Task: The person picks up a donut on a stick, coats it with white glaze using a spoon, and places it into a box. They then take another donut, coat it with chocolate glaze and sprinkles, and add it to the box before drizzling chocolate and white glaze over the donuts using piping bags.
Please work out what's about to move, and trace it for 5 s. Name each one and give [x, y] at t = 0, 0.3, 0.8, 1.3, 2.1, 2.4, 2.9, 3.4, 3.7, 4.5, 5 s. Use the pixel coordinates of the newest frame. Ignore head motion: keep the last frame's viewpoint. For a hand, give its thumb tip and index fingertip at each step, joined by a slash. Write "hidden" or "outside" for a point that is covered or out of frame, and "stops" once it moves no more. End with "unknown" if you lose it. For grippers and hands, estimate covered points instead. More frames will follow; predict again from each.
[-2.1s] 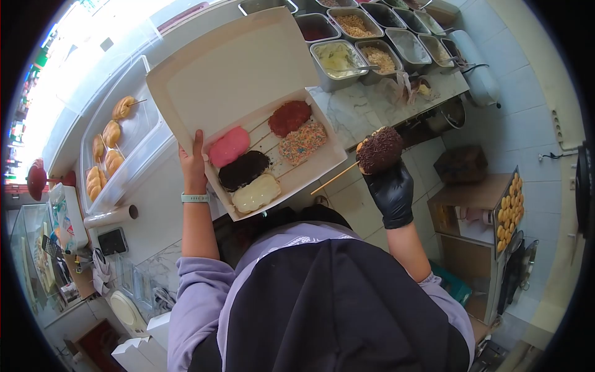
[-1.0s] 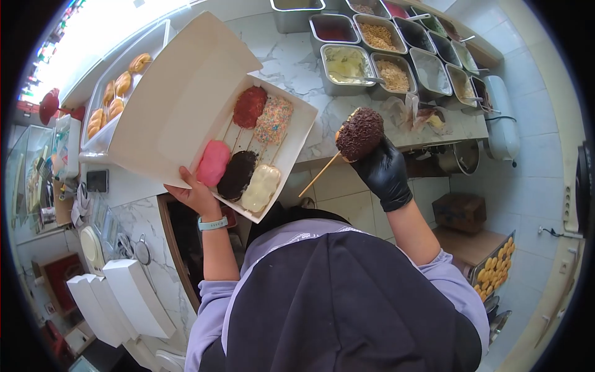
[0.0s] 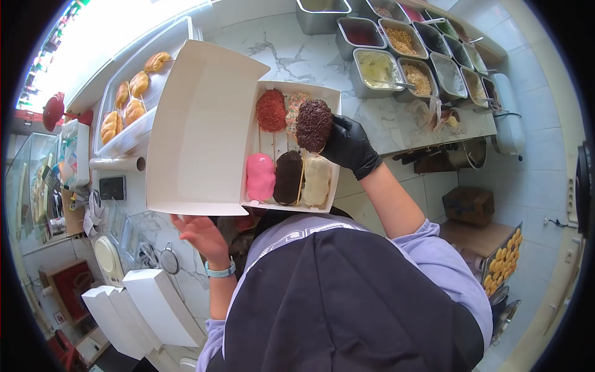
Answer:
white cardboard donut box: [247, 139] [245, 138] [240, 134] [233, 135] [221, 138] stops
chocolate sprinkle donut on a stick: [314, 126] [316, 118] [324, 119] [326, 123] [329, 118] [330, 117] [332, 115] [332, 115] [330, 112] stops
left hand: [178, 238]/[173, 203] [130, 218]/[133, 182] [137, 162]/[147, 131] [143, 159]/[156, 123] [155, 150]/[155, 108] [158, 152]/[156, 112] [160, 153]/[157, 113] [162, 154]/[159, 113] stops
right hand: [333, 114]/[310, 108] [324, 128]/[311, 109] [342, 115]/[320, 105] [343, 125]/[323, 111] [332, 123]/[329, 110] [331, 122]/[332, 108] [346, 113]/[335, 105] [344, 111]/[333, 104] [339, 111]/[329, 104] [335, 127]/[339, 120] [327, 132]/[331, 119]

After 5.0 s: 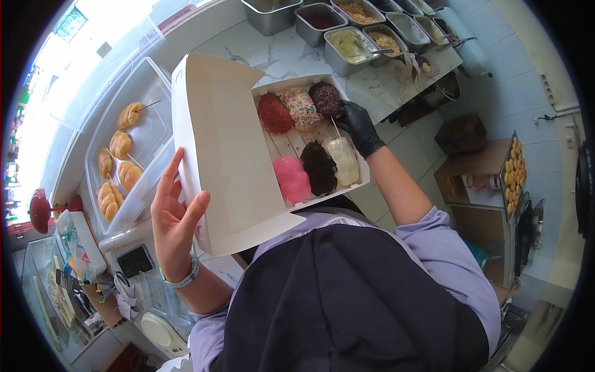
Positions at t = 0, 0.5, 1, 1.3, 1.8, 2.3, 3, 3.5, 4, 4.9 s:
left hand: [208, 194]/[179, 152] [209, 193]/[180, 151] [210, 192]/[180, 151] [210, 192]/[180, 151] [211, 193]/[181, 151] [210, 191]/[181, 151] [213, 191]/[182, 150] [216, 188]/[182, 148] [220, 189]/[190, 142] [218, 186]/[187, 142]
right hand: [333, 118]/[331, 104] [333, 110]/[326, 108] [338, 111]/[330, 113] [333, 126]/[341, 120] [343, 131]/[344, 124] [346, 129]/[345, 128] [344, 121]/[346, 121] [317, 92]/[315, 89] [301, 88]/[302, 87] [322, 78]/[331, 85]

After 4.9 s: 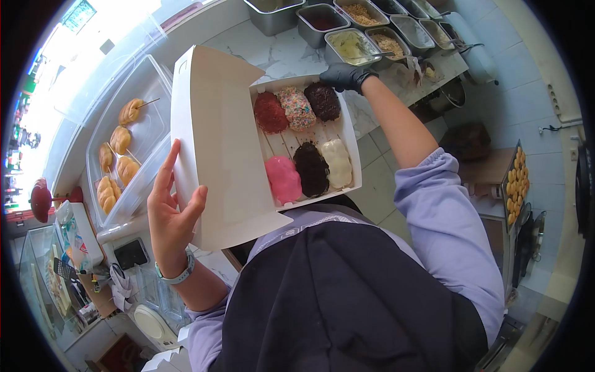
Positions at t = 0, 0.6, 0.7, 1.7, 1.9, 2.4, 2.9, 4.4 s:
chocolate glaze piping bag: [417, 70] [417, 70] [417, 70] [417, 70] [417, 70] [417, 70] [417, 70] [412, 92]
left hand: [204, 187]/[176, 143] [206, 190]/[177, 145] [206, 190]/[177, 146] [195, 185]/[174, 153] [174, 190]/[163, 165] [201, 248]/[194, 222] [291, 220]/[286, 198] [433, 46]/[426, 74]
right hand: [319, 80]/[329, 87] [317, 81]/[326, 90] [315, 81]/[322, 90] [348, 127]/[349, 130] [399, 114]/[384, 120] [423, 135]/[418, 136] [432, 102]/[433, 102] [434, 106]/[423, 115]

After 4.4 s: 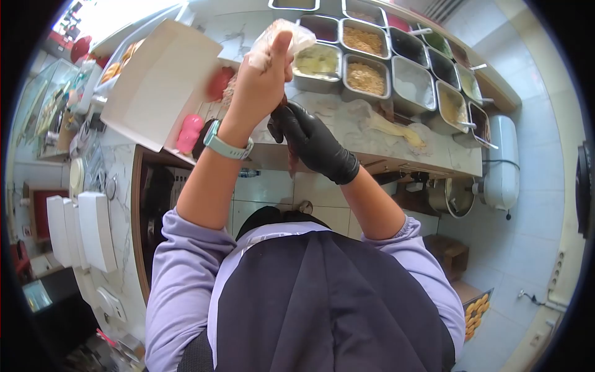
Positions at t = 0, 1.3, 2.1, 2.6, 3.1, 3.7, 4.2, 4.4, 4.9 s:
chocolate glaze piping bag: [282, 98] [210, 104] [201, 104] [227, 101] [207, 91] [222, 91] [223, 83] [229, 89] [230, 80]
left hand: [285, 37]/[281, 73] [212, 256]/[213, 256] [223, 267]/[223, 267] stops
right hand: [282, 116]/[275, 125] [181, 144]/[197, 153] [181, 145]/[190, 158] [198, 140]/[209, 152] [187, 133]/[200, 138] [194, 130]/[210, 137] [201, 124]/[211, 129] [199, 128]/[210, 132] [209, 126]/[207, 125]

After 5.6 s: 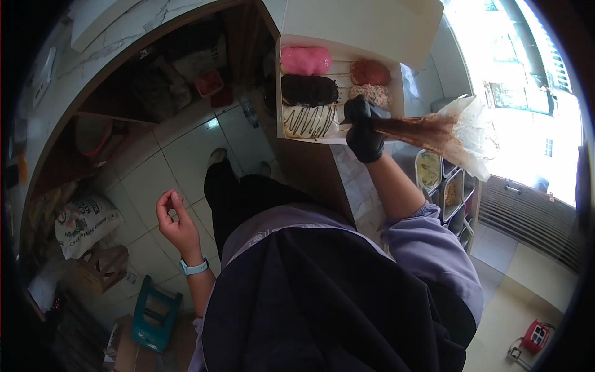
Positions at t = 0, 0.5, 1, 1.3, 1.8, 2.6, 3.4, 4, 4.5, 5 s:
chocolate glaze piping bag: [414, 129] [446, 176] [436, 272] [411, 283] [427, 276] [433, 273] [433, 273] [433, 273] hidden hidden
white glaze piping bag: hidden hidden hidden hidden [414, 296] [458, 349] outside [358, 342] [494, 28] outside
left hand: [174, 195]/[174, 192] [193, 168]/[192, 164] [304, 236]/[310, 227] [387, 289]/[394, 288] [409, 294]/[424, 292] [423, 304]/[427, 290] outside outside [199, 269]/[185, 269] [154, 254]/[148, 249]
right hand: [355, 107]/[352, 110] [421, 122]/[406, 129] [426, 296]/[427, 292] [421, 305]/[427, 302] [415, 294]/[423, 292] [454, 341]/[452, 335] outside [407, 288]/[353, 331] outside/[433, 9] outside/[321, 14]

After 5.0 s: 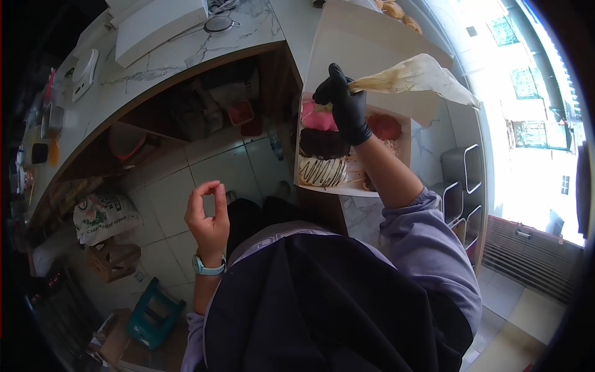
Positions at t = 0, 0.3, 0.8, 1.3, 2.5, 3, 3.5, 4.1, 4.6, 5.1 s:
white glaze piping bag: [381, 81] [381, 76] [396, 77] [397, 81] [416, 87] [438, 101] [381, 127] [389, 132] [392, 140] [406, 134]
right hand: [333, 66]/[326, 93] [333, 64]/[327, 88] [350, 63]/[343, 85] [355, 69]/[347, 90] [379, 72]/[369, 91] [407, 79]/[395, 97] [326, 109]/[320, 132] [336, 113]/[328, 137] [347, 118]/[339, 139] [361, 112]/[352, 132]

